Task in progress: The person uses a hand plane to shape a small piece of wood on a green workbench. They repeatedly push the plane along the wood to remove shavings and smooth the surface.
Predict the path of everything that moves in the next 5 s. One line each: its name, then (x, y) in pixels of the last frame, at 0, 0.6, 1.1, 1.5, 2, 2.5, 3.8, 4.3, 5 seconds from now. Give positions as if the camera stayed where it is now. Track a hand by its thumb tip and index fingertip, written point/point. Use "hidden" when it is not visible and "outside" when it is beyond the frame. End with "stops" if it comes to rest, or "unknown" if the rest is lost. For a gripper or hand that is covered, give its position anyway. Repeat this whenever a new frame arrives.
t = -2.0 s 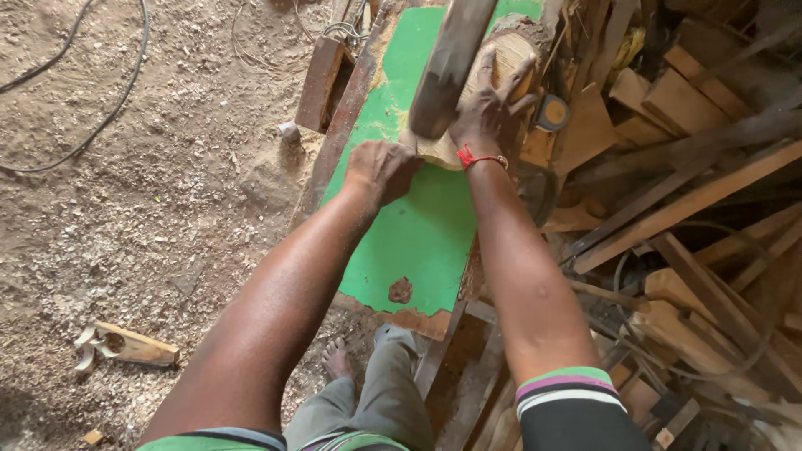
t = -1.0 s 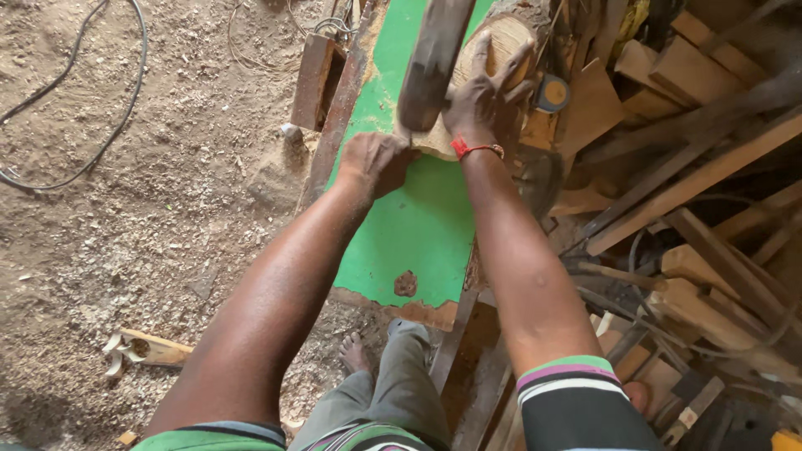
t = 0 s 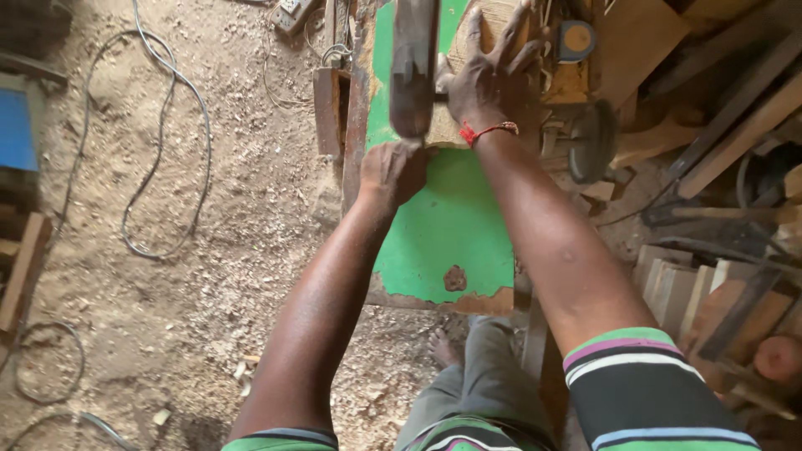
left hand: (436, 151)/(414, 164) (433, 151)/(407, 162) (432, 154)/(409, 170) (431, 151)/(405, 160) (433, 155)/(416, 166) (437, 148)/(427, 156) (393, 108)/(388, 109) (399, 96)/(394, 91) (404, 83)/(400, 89)
right hand: (443, 64)/(481, 10) (438, 62)/(480, 12) (438, 64)/(474, 22) (437, 63)/(478, 17) (441, 62)/(460, 16) (467, 52)/(463, 28) (473, 63)/(472, 30) (461, 68)/(480, 30) (467, 65)/(476, 29)

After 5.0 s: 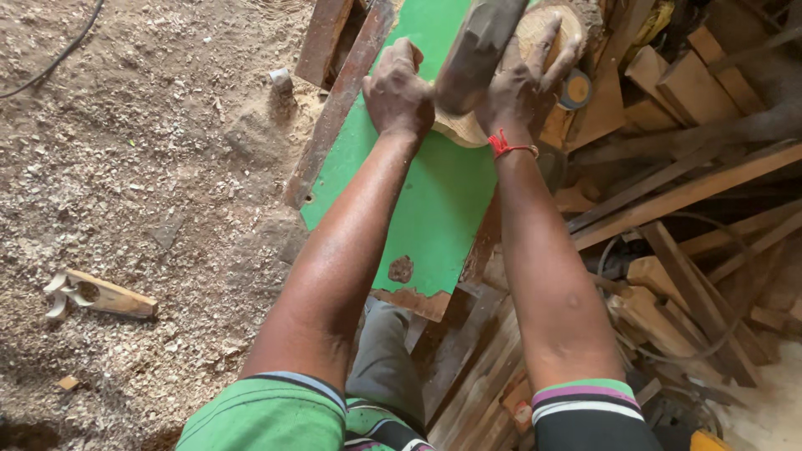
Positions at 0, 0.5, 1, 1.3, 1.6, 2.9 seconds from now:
left hand: (426, 52)/(418, 55) (409, 62)/(419, 58) (444, 51)/(419, 67) (446, 53)/(420, 69) (444, 56)/(422, 68) (461, 56)/(436, 16)
right hand: (486, 66)/(508, 36) (476, 69)/(513, 24) (481, 61)/(506, 17) (490, 64)/(510, 18) (477, 62)/(513, 17) (470, 51)/(506, 19)

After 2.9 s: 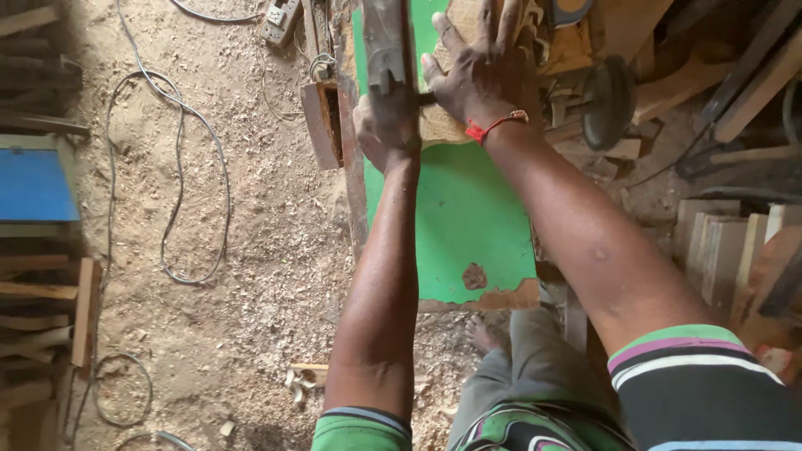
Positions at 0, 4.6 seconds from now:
flat curved wooden piece: (461, 65) (441, 86)
left hand: (427, 65)/(386, 55) (399, 101)/(355, 82)
right hand: (427, 60)/(440, 10) (415, 54)/(442, 48)

